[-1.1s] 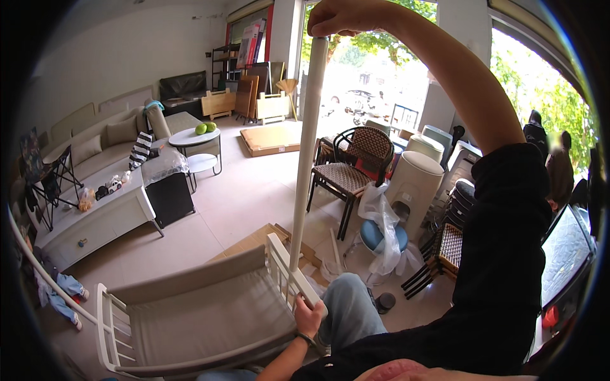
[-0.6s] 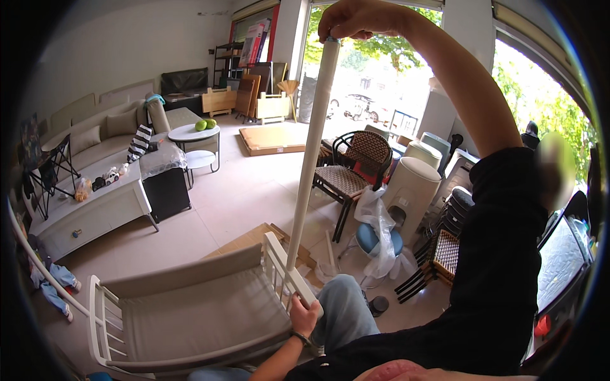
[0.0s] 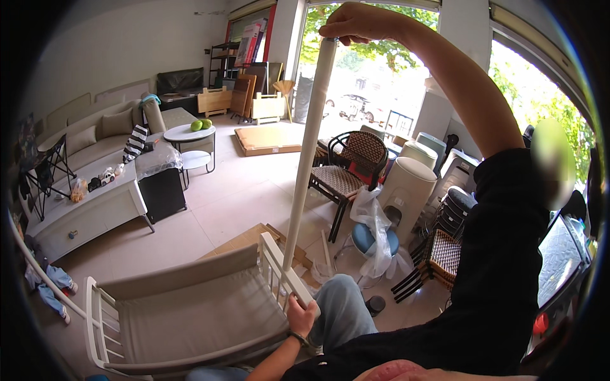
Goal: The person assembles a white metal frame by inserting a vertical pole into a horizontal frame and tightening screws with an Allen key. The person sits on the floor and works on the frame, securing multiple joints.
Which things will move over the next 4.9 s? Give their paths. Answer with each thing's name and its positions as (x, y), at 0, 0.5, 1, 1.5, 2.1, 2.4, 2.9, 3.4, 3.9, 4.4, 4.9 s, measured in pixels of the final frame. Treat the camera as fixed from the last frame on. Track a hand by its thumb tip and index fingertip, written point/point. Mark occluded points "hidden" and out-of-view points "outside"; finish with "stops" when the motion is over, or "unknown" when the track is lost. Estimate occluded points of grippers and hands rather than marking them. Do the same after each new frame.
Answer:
right hand: (321, 36)/(343, 42) (305, 35)/(336, 42) (319, 31)/(342, 41) (313, 32)/(337, 46) (310, 33)/(331, 43) (311, 31)/(336, 44) (302, 33)/(328, 43) (310, 28)/(341, 44) (310, 36)/(343, 47) (313, 33)/(334, 47) (323, 36)/(333, 47)

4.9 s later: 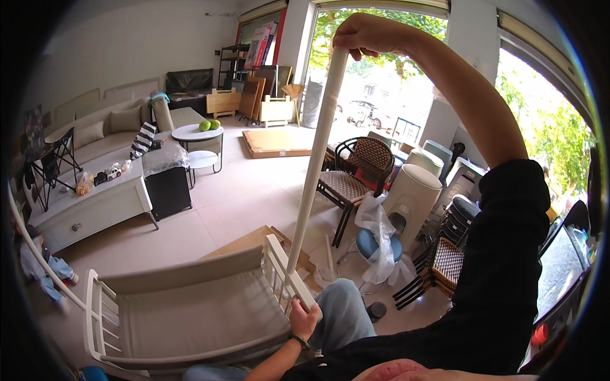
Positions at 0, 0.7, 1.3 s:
white crib frame with beige fabric: (193, 309) (205, 313) (227, 318)
long white pole: (315, 168) (302, 205) (312, 191)
left hand: (316, 304)/(299, 295) (294, 338)/(281, 321) (260, 334)/(255, 335)
right hand: (334, 43)/(344, 53) (306, 138)/(318, 127) (311, 162)/(316, 160)

